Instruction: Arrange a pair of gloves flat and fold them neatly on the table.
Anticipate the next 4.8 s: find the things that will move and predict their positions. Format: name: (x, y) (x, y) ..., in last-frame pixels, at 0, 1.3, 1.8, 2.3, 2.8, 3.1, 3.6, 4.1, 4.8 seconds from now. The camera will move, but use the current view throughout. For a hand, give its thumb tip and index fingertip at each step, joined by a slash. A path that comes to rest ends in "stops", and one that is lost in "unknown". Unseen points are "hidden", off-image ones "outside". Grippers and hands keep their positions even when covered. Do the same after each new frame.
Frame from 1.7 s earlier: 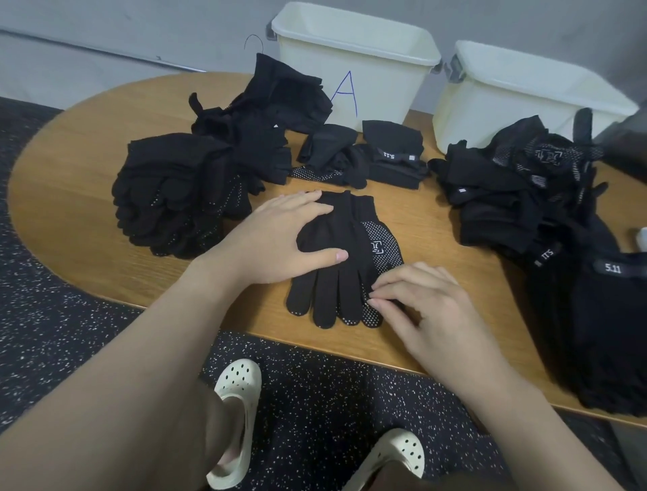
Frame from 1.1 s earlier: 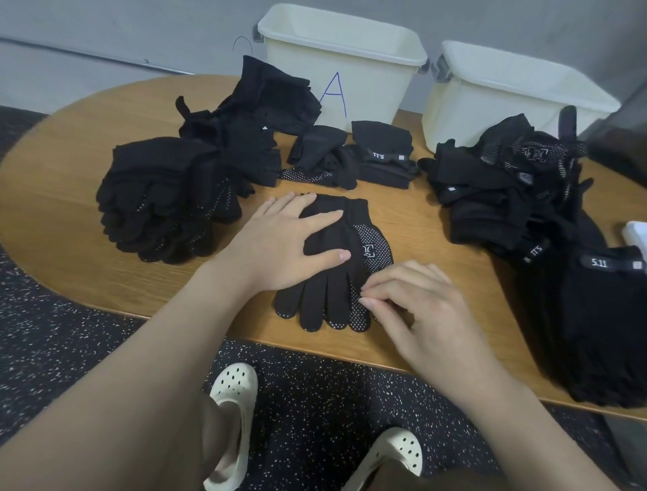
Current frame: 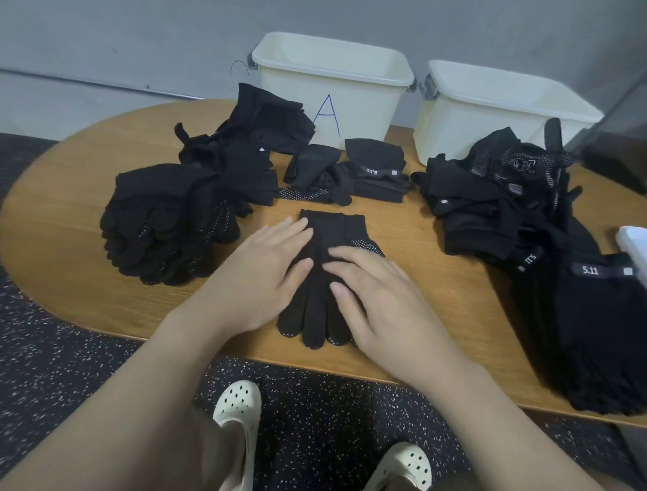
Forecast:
black knit glove with dotted palm: (319, 275) (322, 256) (329, 280) (327, 281) (327, 306) (338, 313) (330, 315) (334, 317) (323, 315)
left hand: (310, 258)/(311, 224) (314, 228)/(314, 214) (318, 234)/(320, 226) (326, 234)/(325, 238) (313, 296)/(324, 277) (326, 330)/(335, 310) (327, 318)/(328, 269) (333, 348)/(313, 260) (304, 296)/(298, 292)
right hand: (336, 282)/(326, 263) (311, 315)/(296, 267) (301, 379)/(282, 317) (338, 316)/(324, 300) (371, 303)/(360, 306) (379, 291)/(374, 305) (346, 317)/(333, 278) (351, 325)/(369, 267) (329, 292)/(339, 286)

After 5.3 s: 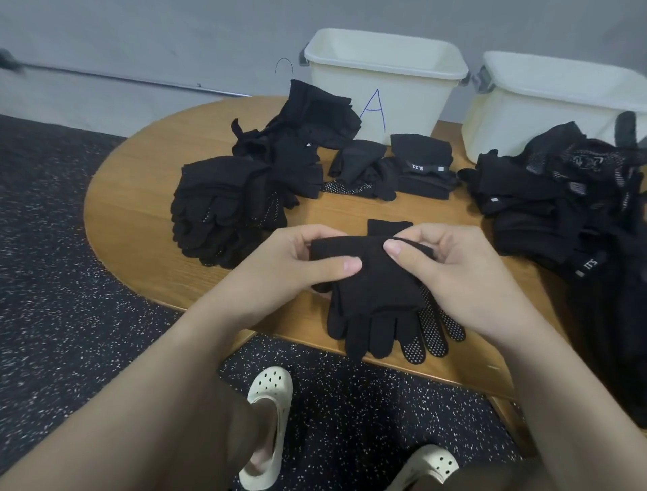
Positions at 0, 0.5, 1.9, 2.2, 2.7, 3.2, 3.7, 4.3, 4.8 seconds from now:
black knit glove with dotted palm: (371, 285) (319, 242) (213, 173) (215, 170) (209, 173) (216, 183) (230, 178) stops
black fingerless 5.11 glove: (296, 165) (296, 165) (296, 165) (296, 165) (296, 165) (296, 165) (296, 165) (299, 160) (330, 135)
left hand: (353, 266)/(358, 252) (301, 219)/(306, 202) (192, 160)/(181, 151) (193, 151)/(175, 128) (203, 174)/(210, 143) (205, 185)/(202, 154) (227, 175)/(235, 140) (352, 243)/(350, 205) (346, 227)/(343, 199)
right hand: (388, 244)/(383, 257) (340, 238)/(322, 228) (231, 156)/(251, 150) (238, 150)/(259, 142) (220, 173)/(219, 150) (230, 193)/(235, 161) (300, 149)/(301, 137) (306, 149)/(318, 146) (349, 93)/(353, 98)

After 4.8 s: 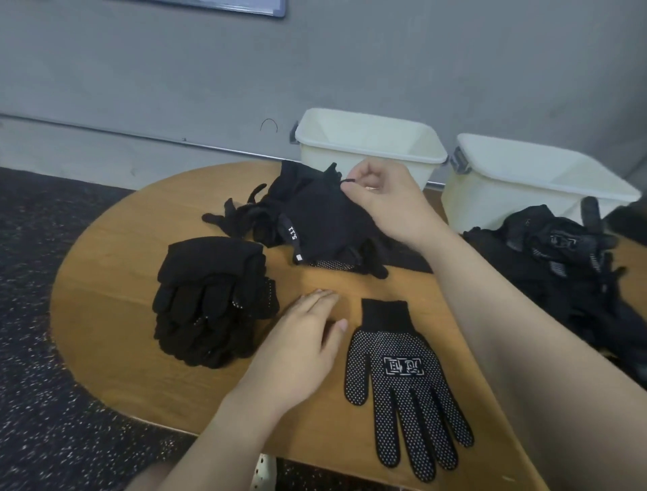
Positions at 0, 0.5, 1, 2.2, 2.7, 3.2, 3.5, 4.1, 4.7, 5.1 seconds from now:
black fingerless 5.11 glove: (326, 221) (471, 305) (515, 336) (497, 355) (498, 366) (496, 382) (488, 405) (469, 409) (469, 395) (482, 413)
black fingerless 5.11 glove: (366, 246) (366, 246) (366, 246) (366, 246) (366, 246) (366, 246) (366, 246) (366, 246) (366, 246) (350, 239)
left hand: (343, 315)/(338, 281) (384, 300)/(383, 278) (463, 367)/(454, 318) (471, 329)/(451, 288) (462, 309)/(453, 324) (471, 304)/(458, 321) (493, 328)/(486, 330) (470, 399)/(462, 337) (377, 353)/(373, 299) (339, 338)/(337, 294)
right hand: (344, 184)/(348, 187) (488, 259)/(493, 263) (553, 298)/(546, 297) (524, 336)/(520, 356) (541, 341)/(539, 379) (547, 378)/(538, 393) (514, 378)/(513, 351) (481, 386)/(471, 346) (460, 378)/(464, 334) (337, 266)/(359, 222)

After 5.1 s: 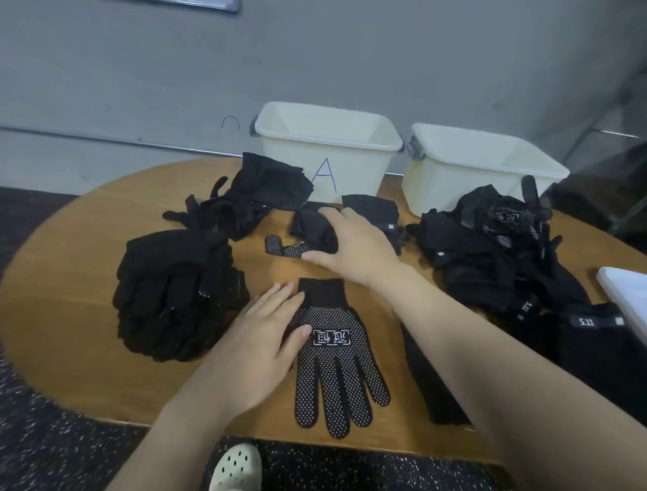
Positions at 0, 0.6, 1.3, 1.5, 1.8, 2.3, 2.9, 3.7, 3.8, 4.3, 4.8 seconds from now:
black fingerless 5.11 glove: (433, 375) (433, 375) (433, 375) (433, 375) (433, 375) (433, 375) (433, 375) (433, 375) (433, 375) (433, 375) (451, 378)
black fingerless 5.11 glove: (315, 228) (351, 202) (385, 299) (390, 324) (406, 359) (401, 346) (428, 355) (436, 351) (441, 350) (449, 356) (441, 360)
left hand: (308, 319)/(305, 278) (303, 278)/(306, 251) (374, 287)/(374, 276) (392, 301)/(387, 290) (420, 339)/(411, 308) (379, 322)/(381, 298) (417, 315)/(427, 302) (432, 298)/(428, 316) (435, 301)/(421, 326) (441, 328)/(429, 340) (430, 334)/(414, 355)
right hand: (304, 253)/(323, 210) (363, 176)/(365, 201) (445, 293)/(426, 311) (457, 308)/(432, 325) (422, 354)/(412, 337) (440, 335)/(424, 318) (460, 312)/(446, 340) (455, 306)/(462, 331) (468, 304)/(497, 347) (470, 304)/(496, 336) (452, 308)/(469, 332)

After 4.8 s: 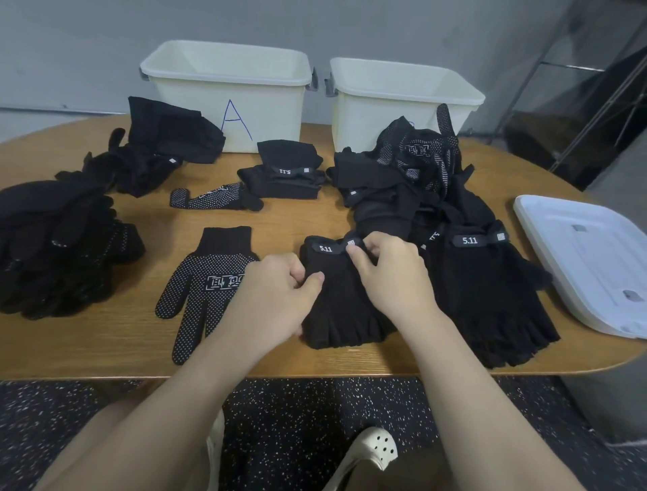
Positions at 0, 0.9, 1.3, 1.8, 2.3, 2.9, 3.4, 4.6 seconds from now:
black fingerless 5.11 glove: (352, 309) (343, 305) (337, 284) (496, 278) (540, 286) (547, 278) (510, 279) hidden
black fingerless 5.11 glove: (342, 294) (337, 295) (335, 277) (447, 268) (491, 282) (482, 281) (459, 281) (486, 279)
left hand: (320, 267)/(305, 288) (324, 268)/(306, 227) (322, 221)/(316, 217) (423, 221)/(427, 211) (484, 238)/(444, 269) (476, 225)/(442, 222) (490, 288)/(471, 214) (226, 275)/(223, 226)
right hand: (351, 242)/(368, 263) (342, 255)/(357, 261) (346, 231)/(374, 243) (496, 216)/(485, 218) (530, 240)/(526, 240) (541, 231)/(548, 226) (485, 251)/(481, 217) (332, 239)/(340, 196)

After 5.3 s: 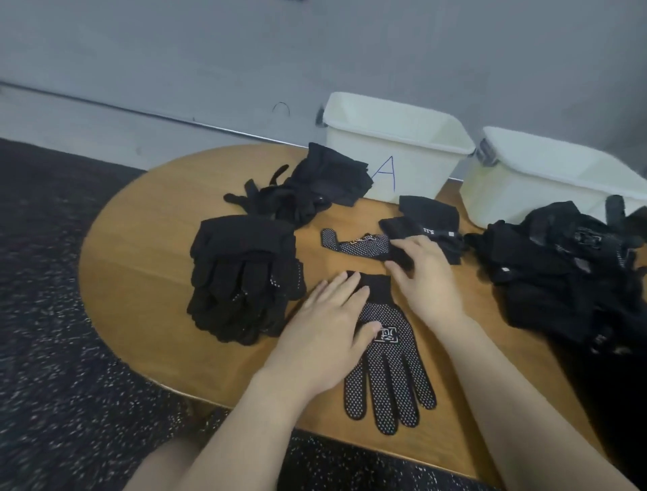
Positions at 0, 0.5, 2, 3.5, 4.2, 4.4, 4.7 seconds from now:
black knit glove with dotted palm: (366, 246) (402, 262) (441, 301) (393, 352) (382, 334) (379, 337) (375, 339)
left hand: (378, 316)/(368, 273) (395, 309)/(381, 263) (396, 289)/(399, 288) (364, 305)/(373, 313) (356, 289)/(351, 290) (351, 291)/(344, 290) (347, 299)/(342, 290)
right hand: (388, 262)/(392, 243) (435, 244)/(431, 255) (482, 306)/(481, 314) (421, 312)/(415, 332) (397, 293)/(410, 314) (393, 293)/(402, 310) (388, 290)/(392, 293)

